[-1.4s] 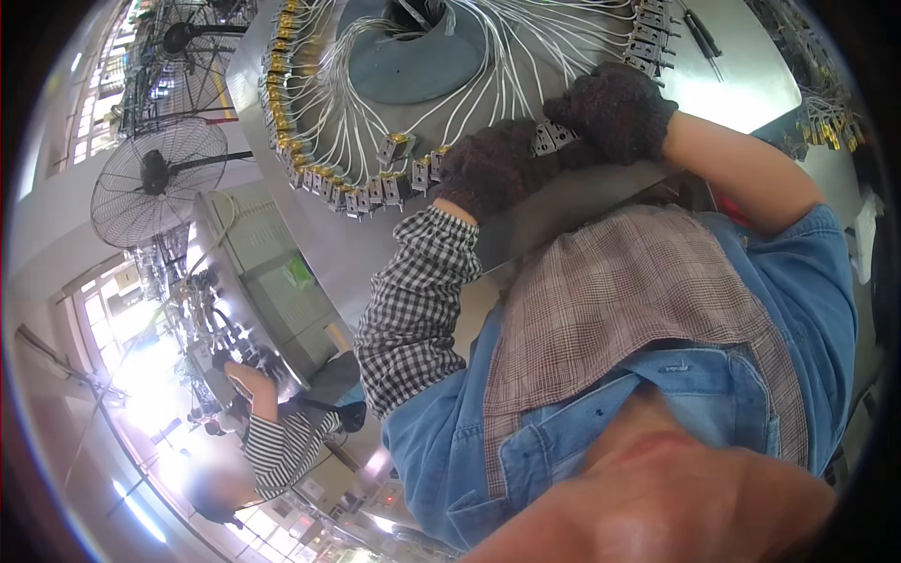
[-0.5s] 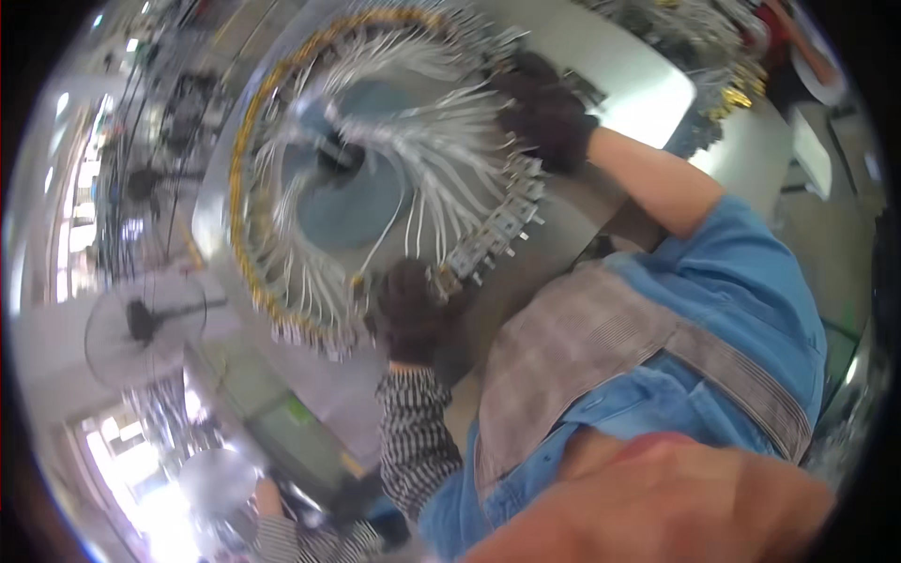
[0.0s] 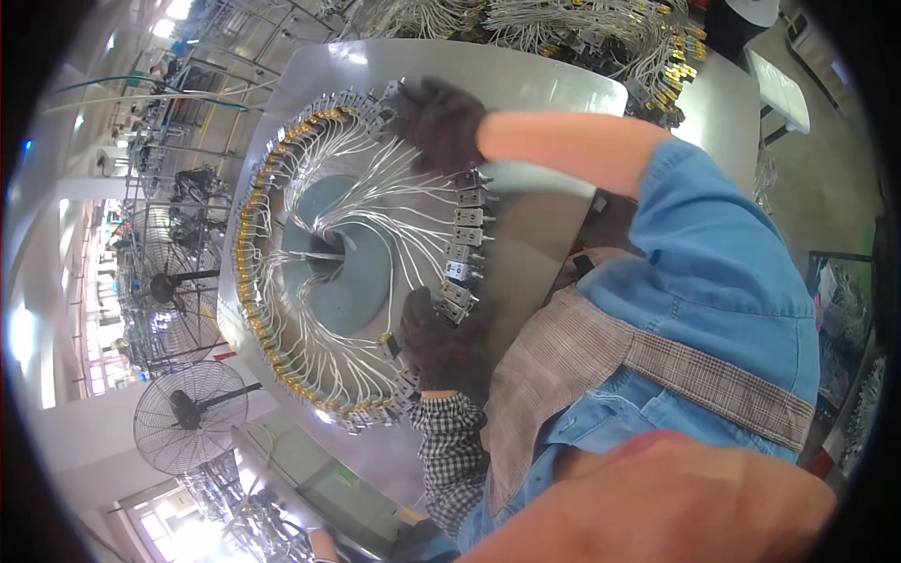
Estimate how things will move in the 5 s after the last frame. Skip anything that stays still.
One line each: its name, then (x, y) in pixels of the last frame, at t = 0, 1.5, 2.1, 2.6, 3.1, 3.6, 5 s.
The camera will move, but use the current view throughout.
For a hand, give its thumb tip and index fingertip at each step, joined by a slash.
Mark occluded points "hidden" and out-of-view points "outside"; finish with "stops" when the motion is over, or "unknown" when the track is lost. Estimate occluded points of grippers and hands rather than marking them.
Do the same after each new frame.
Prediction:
ring-shaped bundle of wired metal thermostats: (352, 253) (353, 269) (349, 278) (348, 279) (343, 279) (349, 274) (345, 271)
left hand: (487, 309)/(426, 291) (461, 302)/(427, 289) (437, 349)/(378, 344) (425, 361)/(374, 351) (430, 365)/(385, 348) (438, 371)/(393, 349) (486, 298)/(443, 265)
right hand: (418, 166)/(398, 129) (473, 296)/(438, 277) (398, 346)/(368, 328) (399, 343)/(395, 328) (421, 346)/(406, 331) (433, 346)/(422, 321) (490, 281)/(453, 258)

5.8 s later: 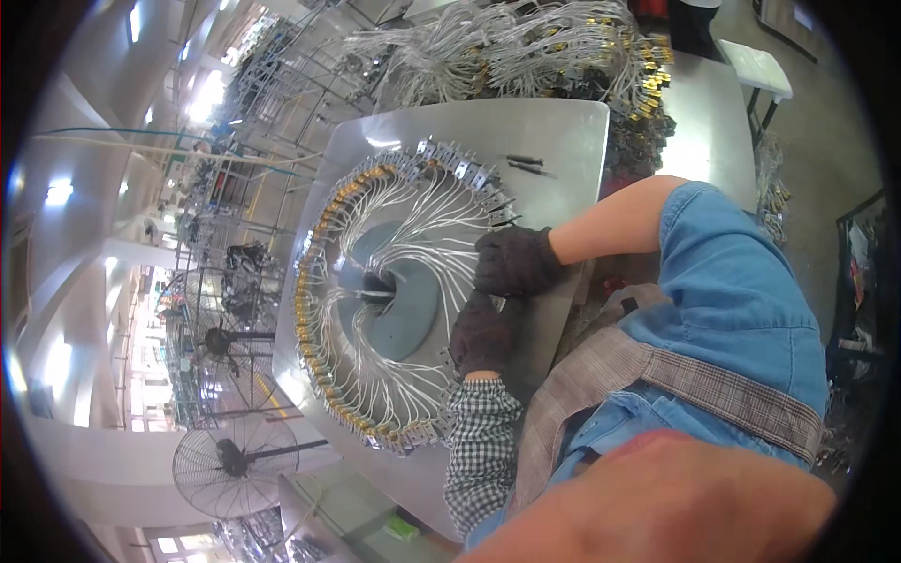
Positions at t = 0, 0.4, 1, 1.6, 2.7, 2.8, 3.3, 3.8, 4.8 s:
ring-shaped bundle of wired metal thermostats: (391, 289) (397, 291) (401, 271) (401, 271) (413, 282) (413, 285) (415, 281) (413, 266) (408, 211)
small dark-handled screwdriver: (525, 159) (525, 159) (522, 158) (427, 120) (468, 140) (467, 139) (469, 144) (469, 114) (491, 148)
thin metal-tipped screwdriver: (531, 170) (531, 170) (530, 171) (529, 162) hidden hidden hidden hidden (438, 195)
left hand: (518, 296)/(487, 297) (521, 302)/(487, 299) (550, 193)/(546, 192) (539, 175)/(537, 183) (386, 198)/(376, 191) (375, 199)/(366, 196) (361, 233)/(357, 246) (356, 228)/(360, 236) (440, 197)/(433, 186)
right hand: (503, 289)/(494, 283) (507, 295)/(478, 287) (531, 145)/(531, 139) (434, 123)/(434, 123) (476, 150)/(470, 150) (482, 155)/(473, 149) (470, 146)/(473, 156) (486, 129)/(477, 123) (491, 129)/(484, 133)

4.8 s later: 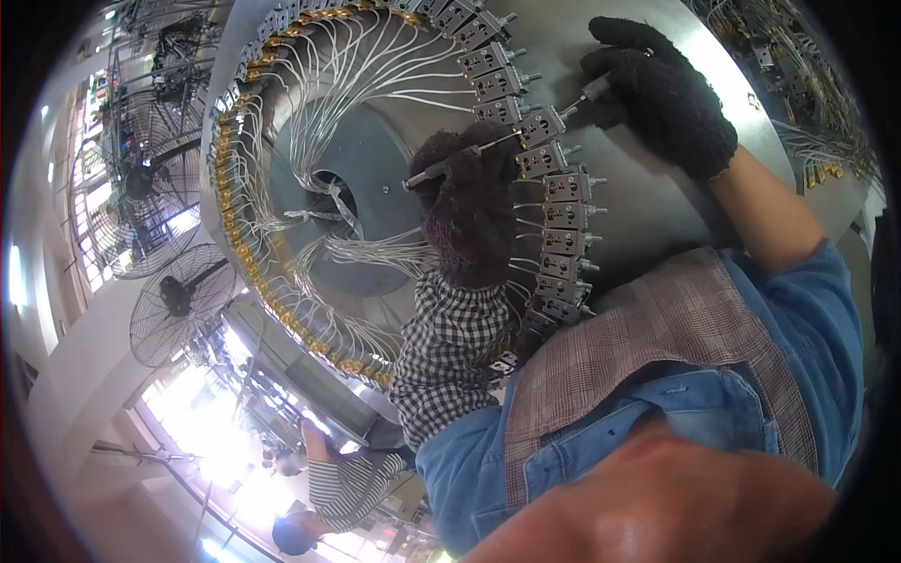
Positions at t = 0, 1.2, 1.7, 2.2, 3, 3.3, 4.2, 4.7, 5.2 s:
small dark-handled screwdriver: (600, 86) (589, 103) (588, 97) (589, 99) (590, 95) (589, 95) (605, 140) stops
thin metal-tipped screwdriver: (453, 162) (464, 164) (460, 161) (460, 166) (461, 165) (458, 166) (462, 190) (462, 185) (465, 181)
left hand: (457, 183)/(448, 139) (449, 168)/(453, 139) (447, 167)/(459, 140) (455, 164)/(467, 142) (461, 170)/(461, 146) (455, 182)/(458, 143) (455, 200)/(456, 169) (452, 182)/(459, 161) (458, 181)/(461, 161)
right hand: (628, 63)/(596, 33) (622, 80)/(590, 67) (608, 66)/(584, 51) (604, 65)/(587, 53) (596, 52)/(582, 58) (606, 49)/(581, 51) (634, 111)/(609, 89) (635, 125)/(611, 90) (634, 117)/(608, 93)

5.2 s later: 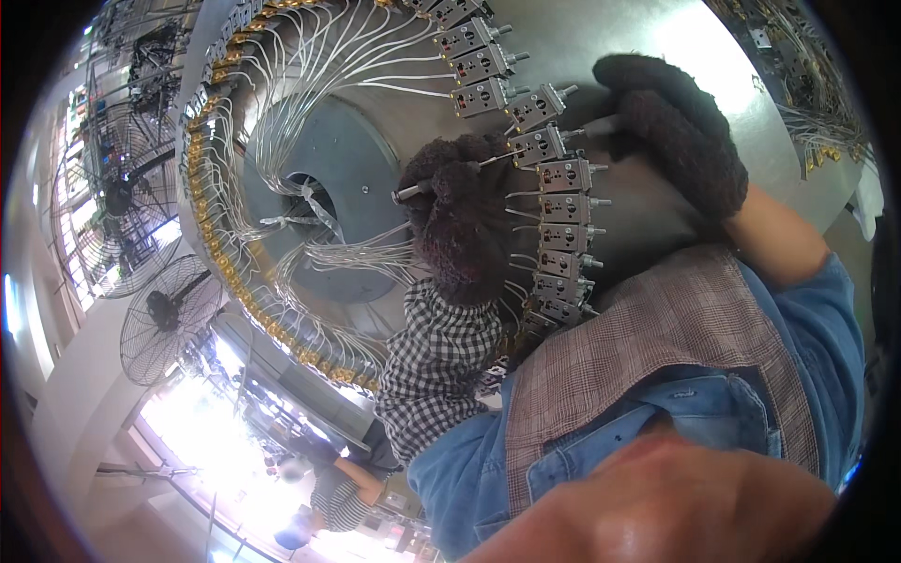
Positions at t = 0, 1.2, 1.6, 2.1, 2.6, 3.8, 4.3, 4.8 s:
small dark-handled screwdriver: (600, 127) (603, 125) (604, 125) (601, 125) (599, 125) (621, 166) stops
thin metal-tipped screwdriver: (450, 176) (448, 172) (448, 173) (450, 176) (448, 176) (474, 190) stops
left hand: (442, 176)/(445, 154) (445, 180)/(451, 158) (450, 181)/(451, 164) (453, 181)/(444, 163) (450, 181)/(451, 163) (472, 188)/(477, 170) (460, 189)/(468, 165) (467, 194)/(469, 173)
right hand: (638, 99)/(607, 73) (637, 104)/(605, 77) (635, 100)/(605, 72) (636, 97)/(600, 84) (632, 95)/(599, 70) (657, 168)/(640, 119) (655, 164)/(643, 121) (635, 177)/(635, 131)

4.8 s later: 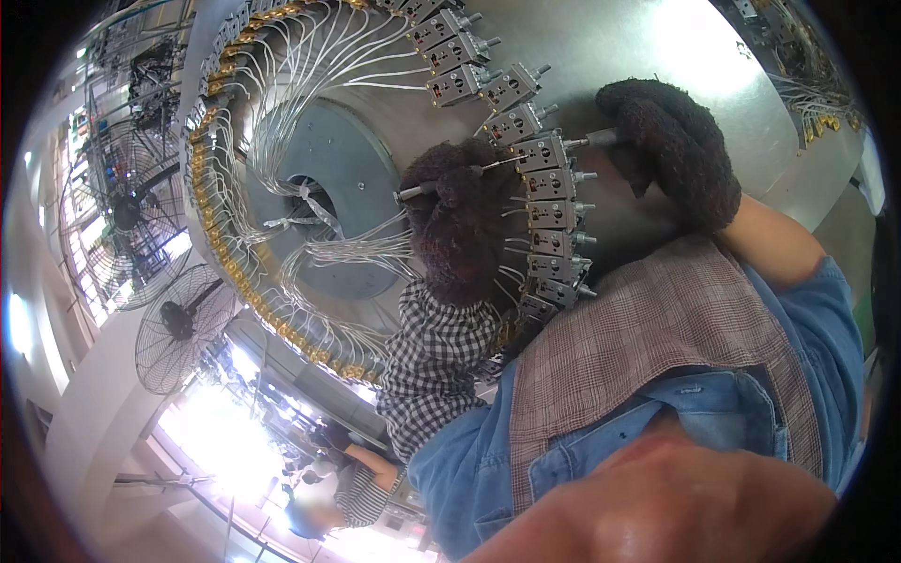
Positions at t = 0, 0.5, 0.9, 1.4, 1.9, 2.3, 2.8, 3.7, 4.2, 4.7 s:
small dark-handled screwdriver: (602, 138) (607, 139) (608, 140) (603, 139) (607, 138) (606, 142) (628, 170) (618, 173) stops
thin metal-tipped screwdriver: (455, 177) (455, 177) (455, 176) (456, 177) (458, 174) (453, 175) (467, 207) (471, 197) stops
left hand: (452, 180)/(453, 160) (453, 183)/(457, 159) (457, 181)/(456, 157) (455, 182)/(456, 159) (454, 180)/(455, 154) (447, 180)/(451, 155) (461, 214)/(472, 184) (471, 202)/(484, 175) (471, 209)/(474, 174) (466, 195)/(480, 172)
right hand: (623, 152)/(616, 104) (631, 146)/(620, 103) (645, 136)/(614, 95) (639, 126)/(613, 90) (642, 124)/(615, 91) (647, 135)/(624, 84) (667, 160)/(646, 112) (663, 171)/(642, 118) (656, 145)/(627, 119) (662, 161)/(643, 114)

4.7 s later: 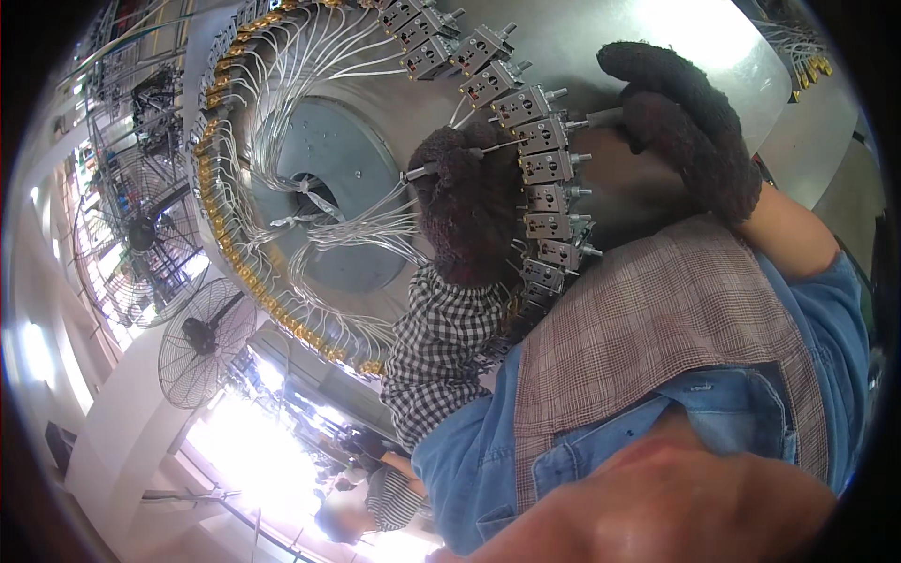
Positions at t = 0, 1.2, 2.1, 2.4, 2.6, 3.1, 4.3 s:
small dark-handled screwdriver: (605, 118) (607, 117) (608, 154) stops
thin metal-tipped screwdriver: (458, 160) (458, 159) (455, 180) stops
left hand: (452, 160)/(464, 138) (457, 159)/(461, 143) (452, 178)/(469, 155) (454, 177)/(470, 151) (455, 178)/(461, 151) (455, 181)/(458, 149) (458, 179)/(469, 156)
right hand: (646, 100)/(618, 57) (638, 99)/(613, 60) (642, 153)/(624, 104) (643, 161)/(629, 111) (647, 153)/(629, 101) (616, 172)/(619, 129) (637, 155)/(625, 106)

